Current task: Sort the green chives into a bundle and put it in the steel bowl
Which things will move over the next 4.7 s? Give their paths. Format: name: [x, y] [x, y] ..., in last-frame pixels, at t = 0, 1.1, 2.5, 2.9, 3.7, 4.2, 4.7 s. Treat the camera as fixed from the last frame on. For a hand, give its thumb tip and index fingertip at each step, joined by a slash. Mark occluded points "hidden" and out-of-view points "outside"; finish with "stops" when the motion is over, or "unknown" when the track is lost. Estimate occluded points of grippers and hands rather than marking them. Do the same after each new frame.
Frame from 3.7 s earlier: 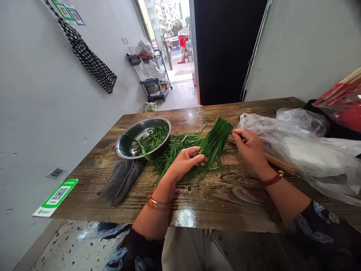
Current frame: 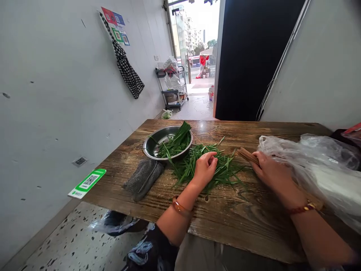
bunch of bamboo skewers: [276, 177] [263, 174] [298, 184] stops
single bamboo skewer: hidden hidden [223, 163] [235, 172] [256, 168] [258, 163] [259, 162]
pile of loose green chives: [203, 166] [203, 166] [203, 166] [203, 166] [217, 161] [226, 168] [225, 168]
left hand: [217, 160]/[219, 155] [226, 162]/[222, 166] [208, 155]/[207, 158] [219, 162]/[218, 165] [211, 161]/[212, 150] [214, 153]/[215, 150] [219, 168]/[217, 162]
right hand: [252, 163]/[253, 158] [239, 169]/[239, 165] [279, 149]/[270, 144] [235, 174]/[230, 172] [247, 160]/[240, 159] [251, 157]/[245, 155] [251, 156]/[245, 155]

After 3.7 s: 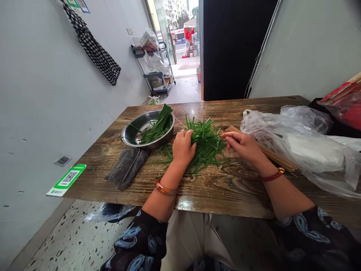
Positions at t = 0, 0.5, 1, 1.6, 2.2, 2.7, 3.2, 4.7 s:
single bamboo skewer: [235, 145] [237, 139] [237, 138] [239, 137] [235, 138] [236, 137] [237, 136] [234, 157]
pile of loose green chives: [200, 143] [207, 148] [206, 148] [197, 142] stops
left hand: [193, 143]/[193, 133] [194, 135]/[196, 132] [201, 149]/[200, 143] [181, 131]/[182, 128] [185, 157]/[189, 152] [188, 129]/[191, 123] [191, 155]/[197, 141] [215, 148]/[215, 148]
right hand: [226, 138]/[221, 137] [230, 134]/[225, 133] [230, 133]/[225, 133] [233, 133]/[228, 132] [231, 133]/[226, 133] [232, 132]/[227, 133] [234, 131]/[228, 131] [225, 136]/[220, 137]

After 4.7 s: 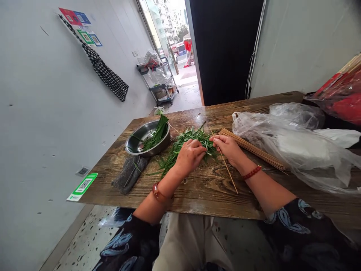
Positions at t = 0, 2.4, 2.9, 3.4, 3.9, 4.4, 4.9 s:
single bamboo skewer: [223, 160] hidden hidden hidden [219, 176] [219, 172] [217, 171]
left hand: [205, 151]/[206, 152] [194, 147]/[197, 149] [195, 146]/[197, 148] [196, 148]/[199, 149] [195, 148]/[195, 150] stops

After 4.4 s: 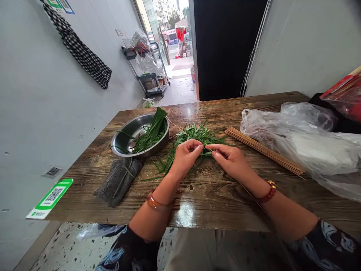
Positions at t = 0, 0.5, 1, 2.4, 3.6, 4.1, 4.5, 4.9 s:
left hand: [204, 146]/[203, 149] [204, 147]/[204, 149] [202, 147]/[204, 147] [206, 158]/[208, 155] [208, 158]/[208, 163] [209, 150]/[208, 150] [200, 143]/[197, 145] [206, 146]/[202, 148]
right hand: [213, 153]/[206, 149] [211, 155]/[204, 149] [212, 154]/[203, 148] [215, 145]/[216, 146] [216, 145]/[215, 145] [207, 157]/[204, 158] [209, 154]/[206, 153] [211, 152]/[207, 150]

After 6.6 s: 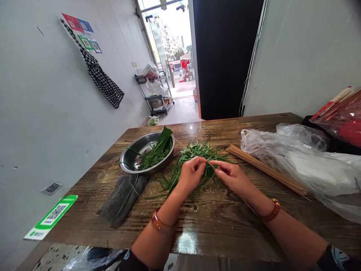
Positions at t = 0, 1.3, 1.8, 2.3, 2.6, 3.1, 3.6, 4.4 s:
single bamboo skewer: [237, 193] [241, 204] [242, 206] [245, 202] [249, 203] stops
left hand: [206, 164]/[208, 165] [213, 171]/[214, 174] [213, 173]/[217, 176] [207, 176]/[210, 168] [201, 163]/[203, 166] [198, 155]/[197, 157] [194, 157]/[191, 146] [198, 163]/[199, 166]
right hand: [214, 171]/[207, 165] [213, 169]/[216, 164] [213, 167]/[212, 164] [217, 163]/[217, 162] [220, 161]/[218, 160] [218, 164]/[217, 163] [218, 164]/[217, 164] [220, 162]/[219, 162]

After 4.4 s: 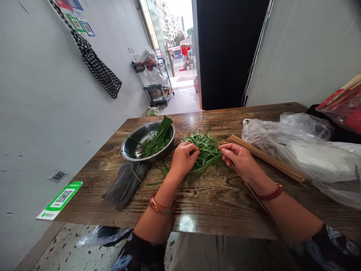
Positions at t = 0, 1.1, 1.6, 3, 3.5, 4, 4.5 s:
single bamboo skewer: [247, 186] [242, 185] [243, 185] [242, 185] [240, 185] [242, 184] [238, 183]
left hand: [198, 152]/[199, 154] [201, 147]/[200, 149] [192, 141]/[192, 143] [195, 145]/[194, 144] [208, 159]/[211, 155] [205, 152]/[207, 150] [208, 153]/[207, 162]
right hand: [220, 150]/[219, 150] [216, 154]/[215, 154] [215, 155]/[214, 154] [216, 154]/[215, 154] [214, 156]/[214, 156] [216, 154]/[214, 154] [215, 157]/[209, 154]

